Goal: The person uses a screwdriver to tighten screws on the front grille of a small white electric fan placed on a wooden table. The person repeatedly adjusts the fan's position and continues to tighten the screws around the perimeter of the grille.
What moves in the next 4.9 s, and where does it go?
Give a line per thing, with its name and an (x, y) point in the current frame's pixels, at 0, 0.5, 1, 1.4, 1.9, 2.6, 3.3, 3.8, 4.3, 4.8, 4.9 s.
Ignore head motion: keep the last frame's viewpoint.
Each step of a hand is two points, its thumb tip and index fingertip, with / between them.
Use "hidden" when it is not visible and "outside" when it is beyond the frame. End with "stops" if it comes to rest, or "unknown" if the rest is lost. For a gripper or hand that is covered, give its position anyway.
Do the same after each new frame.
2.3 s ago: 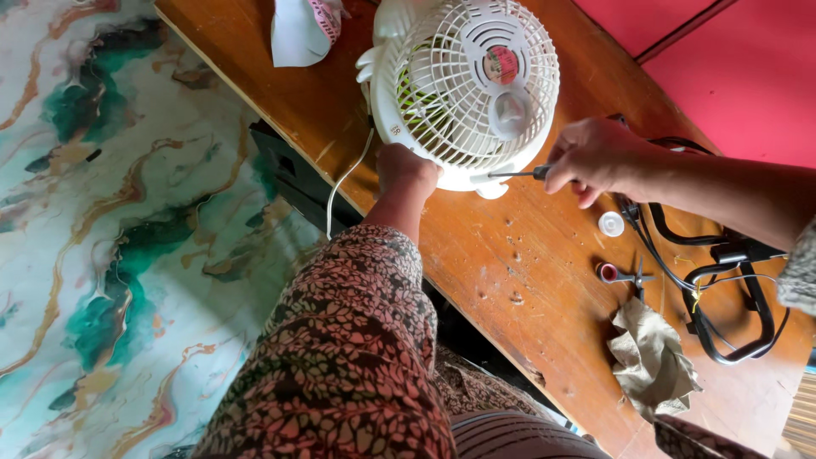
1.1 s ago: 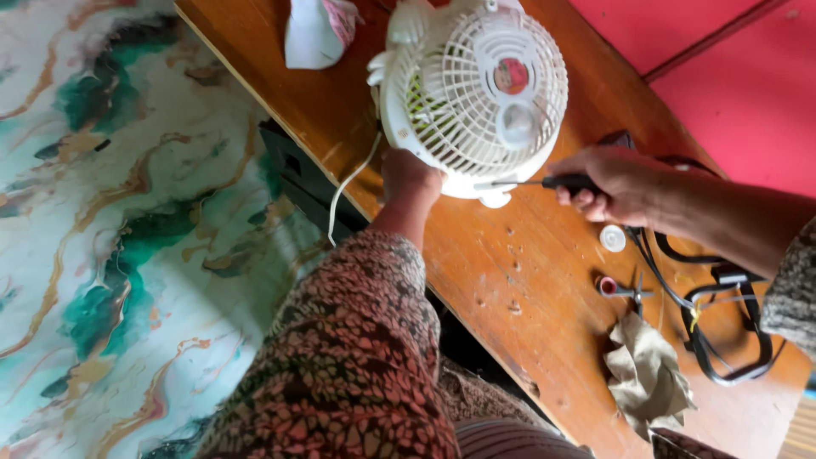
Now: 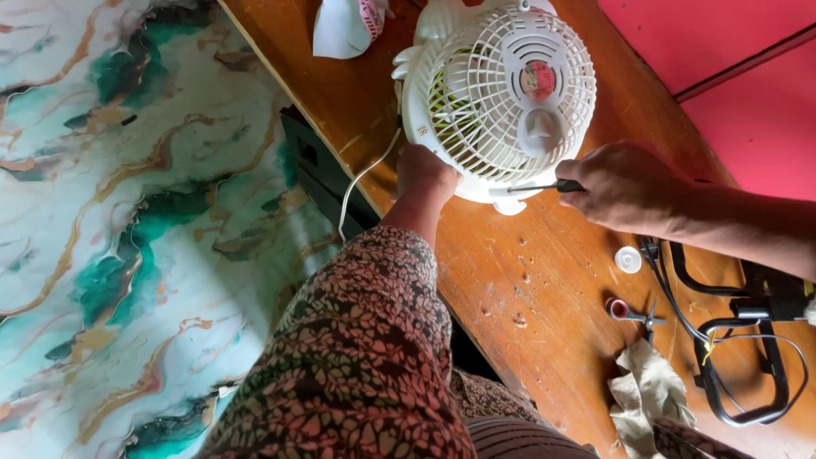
small white electric fan: (497, 102) (496, 93) (496, 97) hidden hidden hidden (504, 91) (487, 78) (519, 74) (559, 84) (557, 75)
black-handled screwdriver: (561, 186) (564, 182) (567, 190) (560, 182) (567, 186) (562, 198) (543, 185) (612, 173) (603, 36) (526, 16) (511, 7)
white paper scrap with red print: (347, 26) (347, 26) (347, 26) (347, 26) (347, 26) (347, 26) (347, 26) (347, 26) (347, 26) outside outside
right hand: (560, 198)/(564, 184) (573, 205)/(575, 189) (564, 174)/(561, 196) (560, 196)/(538, 179) (554, 182)/(555, 188) (543, 190)/(539, 194) (543, 179)/(547, 185) (610, 199)/(649, 200) (567, 56)/(596, 51) (491, 44)/(514, 45) (475, 39)/(500, 39)

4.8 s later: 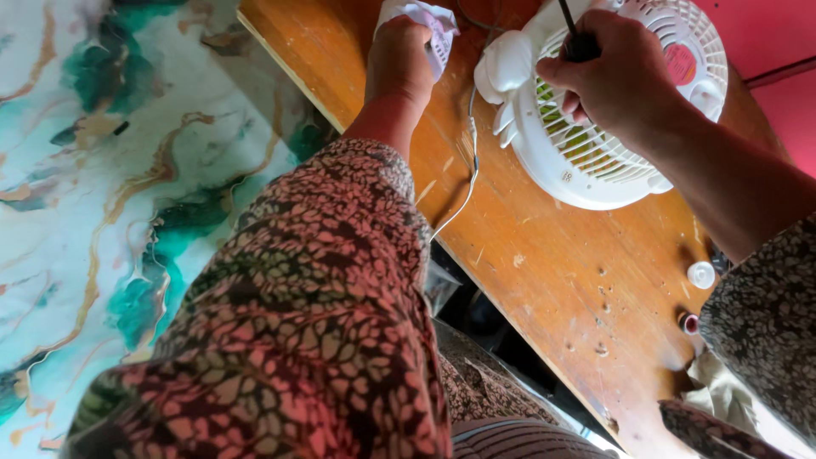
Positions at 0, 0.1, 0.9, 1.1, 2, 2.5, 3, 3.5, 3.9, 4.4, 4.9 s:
small white electric fan: (606, 102) (604, 94) (611, 83) (611, 83) (598, 89) (601, 77) (585, 80) (570, 77) (573, 72) (571, 79) (574, 79)
black-handled screwdriver: (578, 41) (563, 33) outside outside (566, 46) (573, 83) (629, 20) (634, 52) (643, 57) (638, 68) (643, 68)
white paper scrap with red print: (431, 28) (421, 20) (408, 0) (411, 2) (423, 25) (420, 21) (407, 21) stops
left hand: (413, 31)/(417, 31) (414, 26)/(417, 29) (444, 35)/(444, 23) (443, 26)/(445, 22) (433, 51)/(434, 31) (437, 50)/(438, 46) (459, 82)/(465, 88) (476, 101)/(476, 103) (493, 129)/(491, 124) (492, 125)/(491, 130) (493, 134)/(474, 118)
right hand: (541, 68)/(564, 68) (525, 64)/(550, 63) (445, 9)/outside (454, 8)/outside (540, 97)/(545, 35) (565, 123)/(550, 74) (590, 50)/(614, 4) (595, 88)/(614, 26) (599, 88)/(611, 30) (593, 94)/(606, 40) (595, 96)/(611, 43)

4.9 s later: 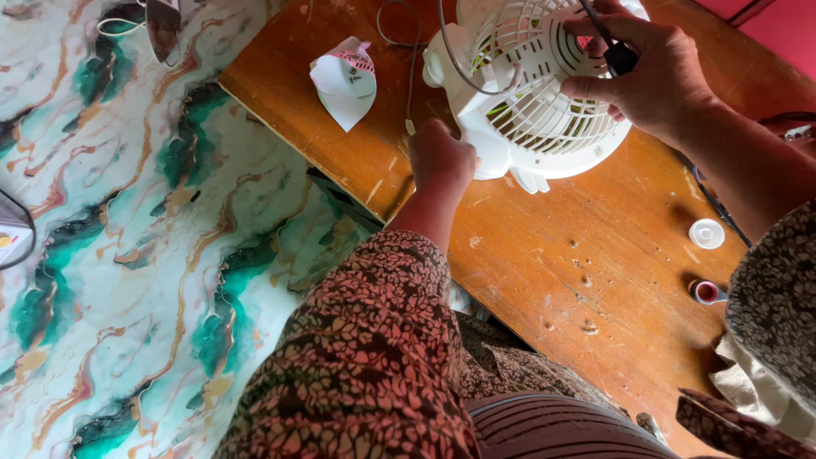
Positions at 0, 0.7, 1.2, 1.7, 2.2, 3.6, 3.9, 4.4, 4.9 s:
small white electric fan: (538, 84) (536, 84) (545, 72) (543, 72) (541, 71) (517, 95) stops
black-handled screwdriver: (616, 52) (610, 55) (559, 176) (535, 170) (527, 172) (545, 173) (534, 168) (512, 164) (508, 152)
left hand: (474, 152)/(450, 140) (471, 144)/(468, 141) (473, 150)/(464, 145) (469, 146)/(464, 140) (469, 146)/(463, 139) (481, 155)/(461, 165) stops
right hand: (568, 96)/(572, 32) (568, 97)/(574, 32) (557, 196)/(549, 167) (543, 193)/(523, 161) (537, 189)/(517, 162) (558, 190)/(555, 161) (545, 183)/(542, 154) (543, 170)/(521, 148) (505, 163)/(531, 132)

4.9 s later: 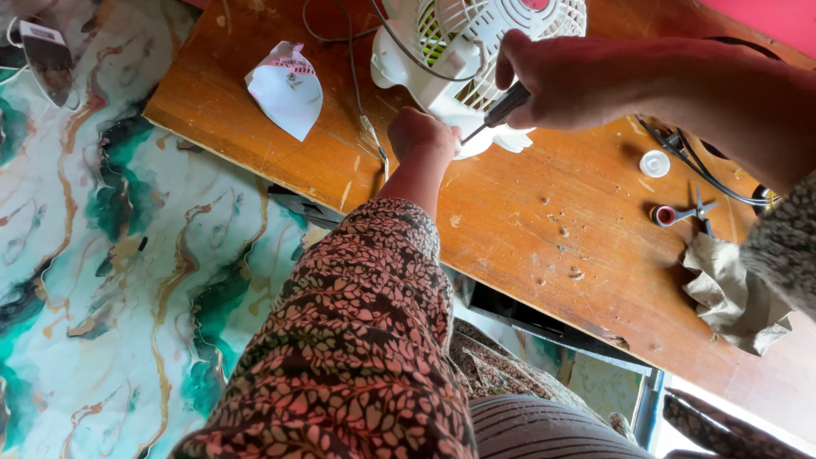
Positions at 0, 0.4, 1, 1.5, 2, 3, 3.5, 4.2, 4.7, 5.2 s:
black-handled screwdriver: (498, 112) (496, 126) (500, 121) (494, 123) (498, 121) (500, 138) (543, 113) (535, 128) (525, 131) (515, 128)
right hand: (499, 123)/(516, 89) (486, 119)/(536, 106) (503, 123)/(532, 95) (490, 128)/(502, 97) (494, 122)/(525, 84) (489, 133)/(522, 113) (555, 107)/(556, 96) (546, 131)/(544, 115) (533, 138)/(531, 118) (528, 138)/(536, 113)

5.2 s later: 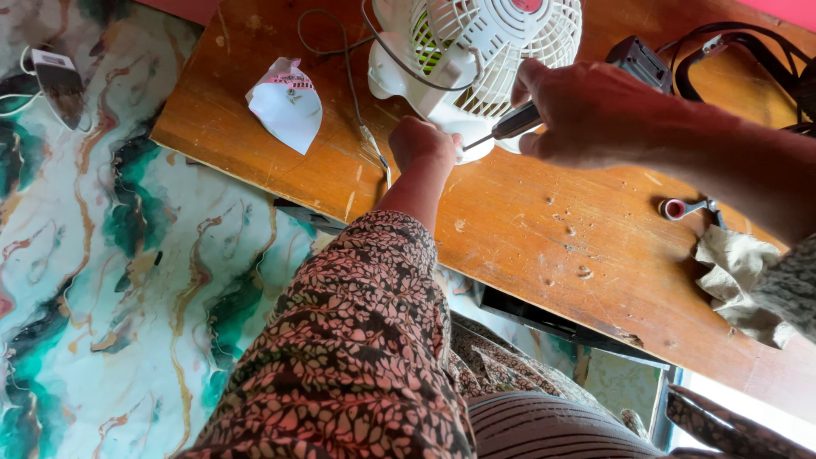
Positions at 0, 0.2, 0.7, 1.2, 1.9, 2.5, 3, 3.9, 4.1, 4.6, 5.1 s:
small white electric fan: (477, 56) (478, 57) (479, 57) (483, 59) (480, 41) (478, 27) (472, 27) (468, 33) (467, 36) (463, 37) (465, 43)
black-handled screwdriver: (505, 128) (507, 130) (509, 137) (516, 125) (497, 123) (494, 120) (496, 117) (495, 121) (492, 119) (479, 139) (492, 140)
left hand: (457, 134)/(442, 139) (456, 133)/(443, 139) (457, 132)/(445, 137) (455, 133)/(445, 139) (456, 126)/(448, 130) (489, 130)/(483, 127) (493, 129)/(479, 121) (459, 115)/(444, 134) (454, 117)/(434, 133) (462, 118)/(447, 134) (463, 123)/(445, 135)
right hand: (518, 137)/(525, 112) (518, 144)/(533, 117) (523, 151)/(498, 130) (532, 138)/(522, 114) (495, 126)/(527, 101) (491, 116)/(522, 114) (487, 112)/(532, 103) (507, 135)/(485, 106) (495, 134)/(510, 112) (492, 145)/(479, 128) (507, 148)/(505, 123)

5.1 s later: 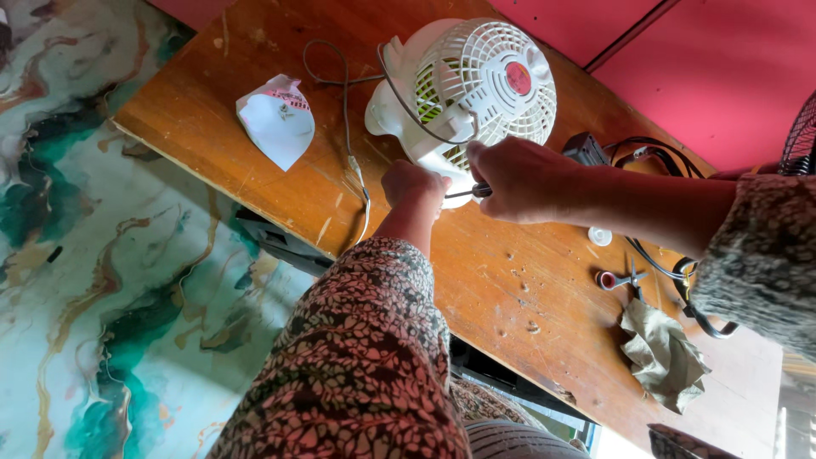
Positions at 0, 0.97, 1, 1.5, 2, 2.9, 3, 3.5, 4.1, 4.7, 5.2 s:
left hand: (447, 171)/(427, 178) (445, 166)/(425, 170) (445, 166)/(425, 169) (443, 161)/(426, 164) stops
right hand: (491, 201)/(491, 179) (473, 182)/(485, 186) (471, 179)/(483, 186) (478, 177)/(492, 182) (478, 187)/(496, 193) (486, 202)/(476, 180) (480, 202)/(486, 186) (483, 202)/(471, 183) (480, 196)/(476, 172) (473, 198)/(481, 188) (485, 190)/(506, 207)

